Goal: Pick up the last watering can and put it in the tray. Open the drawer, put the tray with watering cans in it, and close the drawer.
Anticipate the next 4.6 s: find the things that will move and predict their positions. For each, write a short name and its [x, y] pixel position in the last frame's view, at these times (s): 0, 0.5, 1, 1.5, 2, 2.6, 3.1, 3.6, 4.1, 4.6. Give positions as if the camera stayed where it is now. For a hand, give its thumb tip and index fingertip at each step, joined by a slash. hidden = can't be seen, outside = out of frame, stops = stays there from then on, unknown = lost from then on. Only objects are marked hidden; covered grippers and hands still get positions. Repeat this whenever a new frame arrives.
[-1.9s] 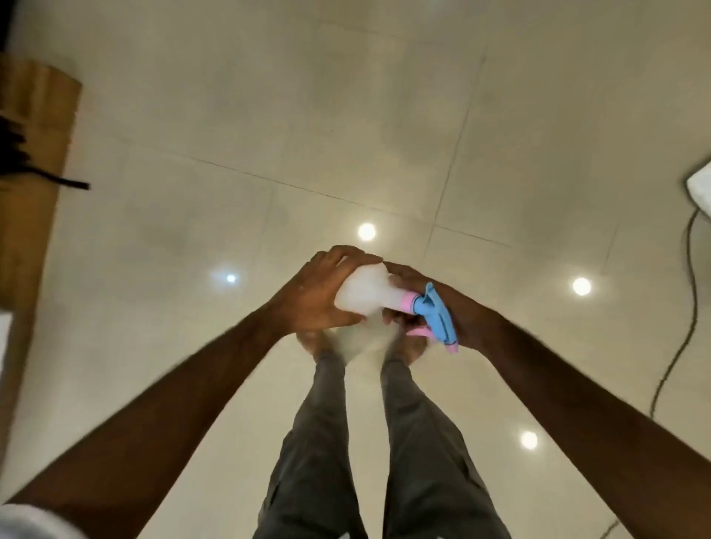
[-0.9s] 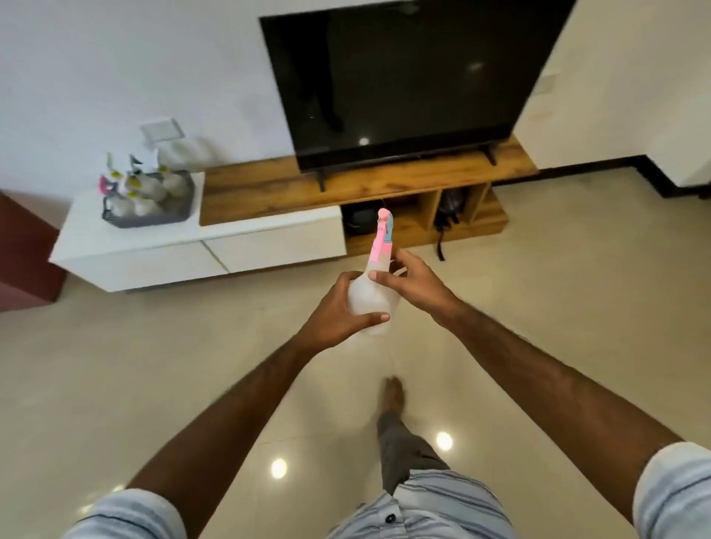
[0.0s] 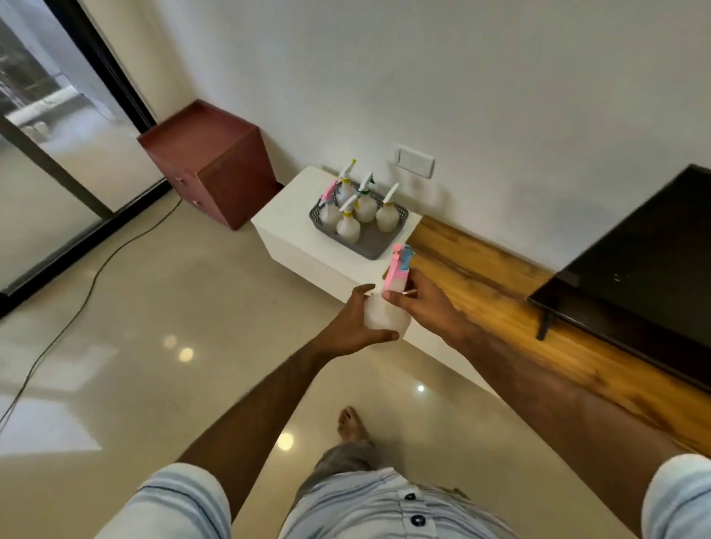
white spray bottle with blue head and pink collar: [390, 300] [348, 203] [366, 211] [369, 228] [370, 232] stops
white drawer: [306, 267] [306, 267] [306, 267] [306, 267] [306, 267] [306, 267] [306, 267] [320, 274] [295, 270] [283, 283]
left hand: [399, 334]/[376, 286] [329, 192]/[340, 198] [311, 194]/[311, 193] [310, 213]/[316, 204] [304, 220]/[313, 212] [320, 258]/[338, 259] [321, 264]/[338, 266] [320, 264]/[337, 265] [317, 268]/[337, 266] [263, 279]/[285, 276]
right hand: [383, 292]/[391, 274] [350, 186]/[350, 183] [359, 203]/[371, 203] [362, 223]/[374, 223] [363, 234]/[377, 229] [315, 300]/[317, 303] [320, 296]/[316, 296] [324, 291]/[321, 285] [296, 294]/[307, 306] [257, 309]/[280, 316]

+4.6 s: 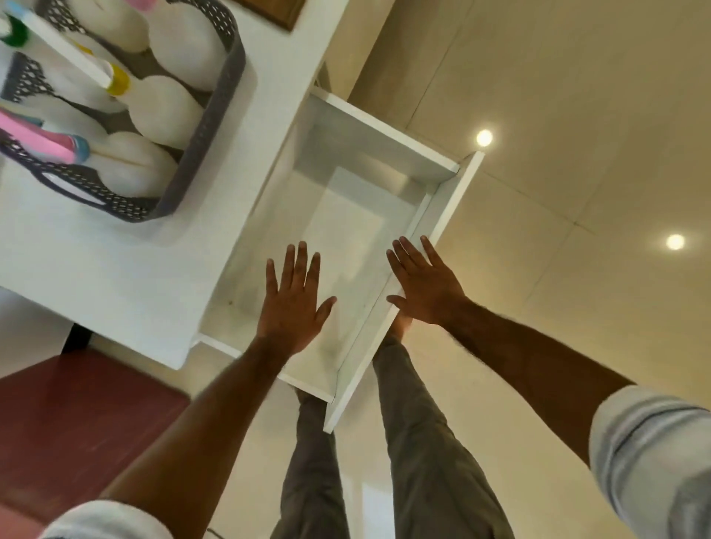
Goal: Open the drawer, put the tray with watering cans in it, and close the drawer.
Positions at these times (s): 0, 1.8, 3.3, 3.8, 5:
white spray bottle with blue head and pink collar: [180, 39] [205, 65] [378, 226] [377, 228] [369, 228]
grey perforated tray of spray bottles: [124, 109] [158, 124] [331, 250] [332, 250] [325, 248]
white drawer: [333, 250] [319, 271] [319, 271] [319, 271] [336, 261]
left hand: [332, 295]/[311, 255] [103, 206]/[93, 206] [309, 306]/[290, 303] [313, 305]/[293, 299] [403, 349]/[350, 298]
right hand: [387, 295]/[391, 248] [177, 18]/[171, 8] [361, 204]/[358, 187] [361, 205]/[359, 188] [410, 299]/[398, 240]

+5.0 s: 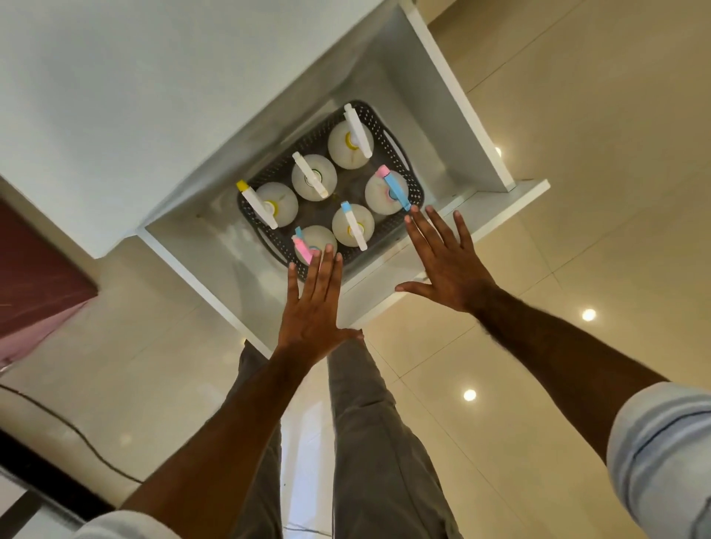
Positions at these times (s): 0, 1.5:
white drawer: [339, 211] [245, 130]
left hand: [367, 332]/[333, 257] [212, 163]/[152, 77]
right hand: [398, 285]/[412, 218] [287, 90]/outside

